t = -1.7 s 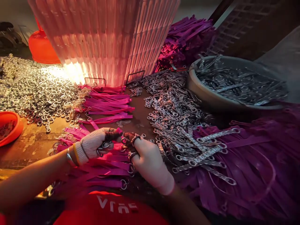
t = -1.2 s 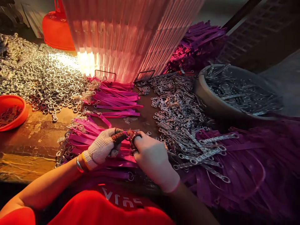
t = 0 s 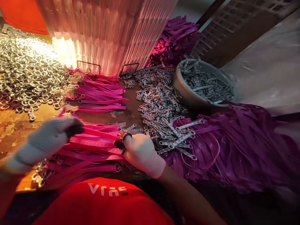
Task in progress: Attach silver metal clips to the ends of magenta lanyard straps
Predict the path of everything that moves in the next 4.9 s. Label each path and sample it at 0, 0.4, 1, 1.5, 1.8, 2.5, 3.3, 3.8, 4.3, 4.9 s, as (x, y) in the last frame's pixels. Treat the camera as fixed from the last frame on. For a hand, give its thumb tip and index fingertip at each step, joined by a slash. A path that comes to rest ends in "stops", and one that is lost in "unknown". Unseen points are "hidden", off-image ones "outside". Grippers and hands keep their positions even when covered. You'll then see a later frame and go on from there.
magenta lanyard strap: hidden hidden hidden hidden hidden hidden (99, 106) (98, 108) (106, 113) (95, 118)
silver metal clip: hidden hidden (161, 121) (116, 147) (117, 148) (120, 138) hidden hidden (129, 127) (117, 137)
handful of metal rings: hidden hidden (101, 155) (100, 163) (97, 165) hidden hidden hidden (112, 140) hidden
right hand: (123, 145)/(122, 145) (146, 132)/(142, 130) (160, 122)/(156, 120) (117, 149)/(108, 139) (121, 149)/(108, 139) (126, 145)/(118, 140) unknown

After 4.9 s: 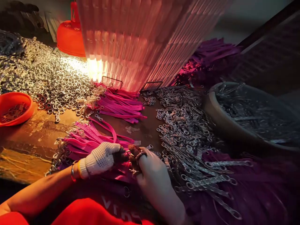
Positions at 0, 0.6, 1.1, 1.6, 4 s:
magenta lanyard strap: (111, 129) (108, 133) (104, 148) hidden hidden
silver metal clip: (131, 155) (130, 159) (140, 163) hidden hidden
silver metal clip: hidden hidden hidden (198, 158) (147, 140)
left hand: (118, 157)/(123, 161) (119, 162)/(120, 167) unknown
right hand: (143, 167)/(132, 157) (138, 171)/(133, 172) (152, 172)/(149, 164) (206, 152)/(197, 151) (154, 150)/(144, 143)

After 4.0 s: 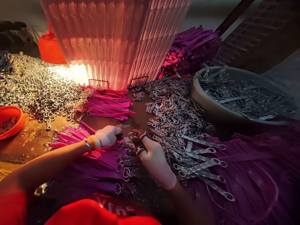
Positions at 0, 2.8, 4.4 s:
silver metal clip: hidden (111, 154) (141, 140)
right hand: (139, 145)/(130, 139) (117, 163)/(104, 149) (148, 153)/(140, 150)

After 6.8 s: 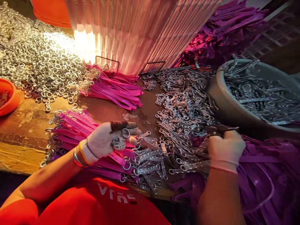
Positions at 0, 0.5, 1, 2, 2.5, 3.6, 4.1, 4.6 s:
magenta lanyard strap: hidden hidden hidden (111, 93) (107, 120) (99, 130) (95, 137) hidden
silver metal clip: (209, 134) (129, 136) (129, 152) (152, 134) (132, 136) (124, 154) (134, 161) hidden
handful of metal rings: (119, 143) hidden hidden hidden (109, 151) hidden hidden hidden
left hand: (130, 125)/(138, 128) (126, 145)/(129, 125) (126, 149)/(126, 131) (139, 96)/(139, 97) (128, 134)/(116, 146) (110, 158)/(114, 164) unknown
right hand: (211, 131)/(206, 128) (133, 148)/(123, 130) (132, 154)/(117, 143) (152, 142)/(141, 135) (139, 149)/(132, 145) (129, 164)/(127, 160) (143, 158)/(142, 154) (209, 144)/(214, 147)

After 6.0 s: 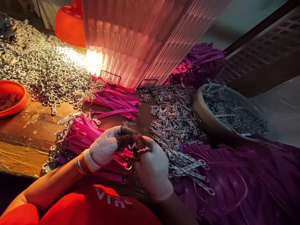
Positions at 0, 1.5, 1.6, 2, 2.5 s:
magenta lanyard strap: (115, 113) (112, 110) (112, 110) (115, 121) (104, 130)
silver metal clip: (134, 148) (149, 139) (151, 137) (142, 137) (132, 146)
left hand: (135, 138)/(135, 136) (139, 111)/(139, 111) (139, 112)/(139, 112) (141, 135)/(133, 142) unknown
right hand: (139, 147)/(132, 138) (155, 149)/(147, 142) (157, 147)/(149, 140) (145, 148)/(139, 147) (142, 158)/(131, 148)

